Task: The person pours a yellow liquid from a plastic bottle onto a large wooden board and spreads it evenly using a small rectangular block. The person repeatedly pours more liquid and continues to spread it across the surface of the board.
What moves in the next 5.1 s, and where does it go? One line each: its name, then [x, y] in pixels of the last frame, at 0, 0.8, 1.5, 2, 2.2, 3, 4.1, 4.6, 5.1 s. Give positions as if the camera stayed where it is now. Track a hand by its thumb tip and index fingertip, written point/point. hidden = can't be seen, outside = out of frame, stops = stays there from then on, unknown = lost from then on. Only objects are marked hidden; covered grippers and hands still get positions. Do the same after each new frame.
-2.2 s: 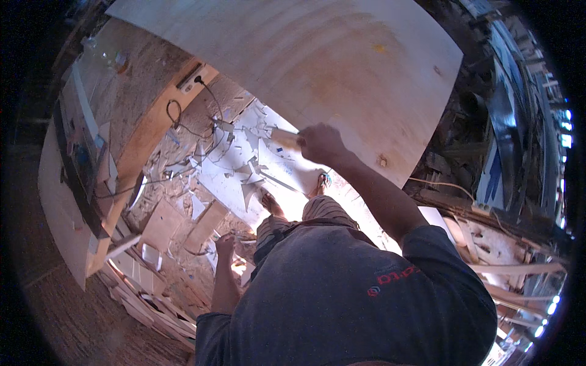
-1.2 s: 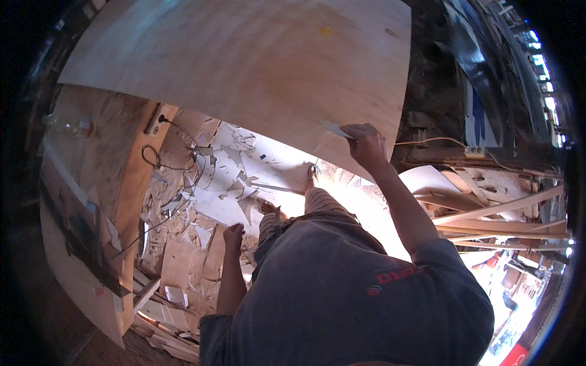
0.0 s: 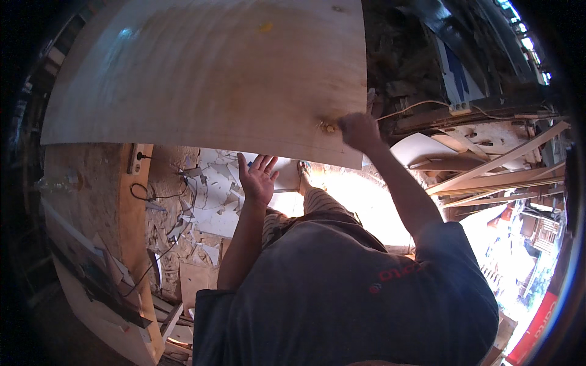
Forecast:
small flat rectangular spreader: [335, 124] [349, 115] [402, 70] [320, 62] [272, 54] [126, 30] [121, 38] [96, 84] [93, 126]
left hand: [238, 155]/[265, 151] [276, 161]/[297, 156] [292, 181]/[284, 178] [177, 245]/[177, 242] [136, 242]/[133, 240] [108, 186]/[96, 189] [110, 186]/[102, 190] [108, 181]/[99, 184] [107, 176]/[101, 180]
right hand: [344, 128]/[342, 126] [362, 121]/[357, 117] [411, 83]/[405, 72] [325, 82]/[323, 65] [272, 76]/[279, 57] [130, 29]/[130, 26] [123, 38]/[129, 33] [99, 86]/[103, 80] [99, 128]/[100, 123]

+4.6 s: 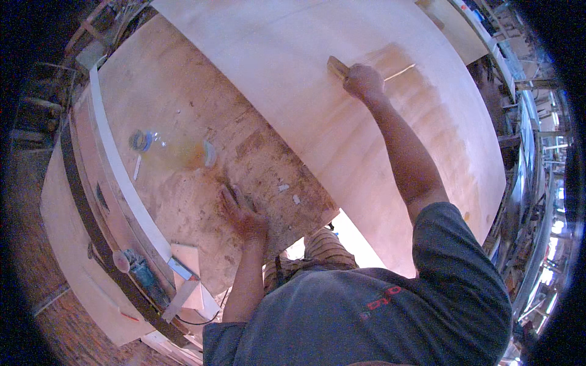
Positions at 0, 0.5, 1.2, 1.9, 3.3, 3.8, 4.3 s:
small flat rectangular spreader: [340, 69] [289, 112] [421, 88] [422, 65] [441, 98] [441, 87] [406, 95]
right hand: [345, 81]/[351, 77] [301, 130]/[305, 124] [413, 94]/[413, 89] [426, 71]/[427, 69] [445, 107]/[444, 100] [446, 94]/[444, 92] [409, 107]/[412, 107]

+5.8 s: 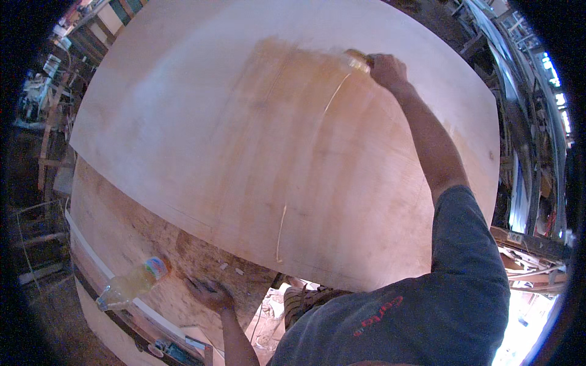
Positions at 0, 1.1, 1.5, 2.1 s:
small flat rectangular spreader: [359, 60] [289, 255] [404, 147] [396, 72]
right hand: [373, 64]/[368, 61] [296, 267]/[295, 258] [401, 162]/[401, 158] [407, 76]/[402, 72]

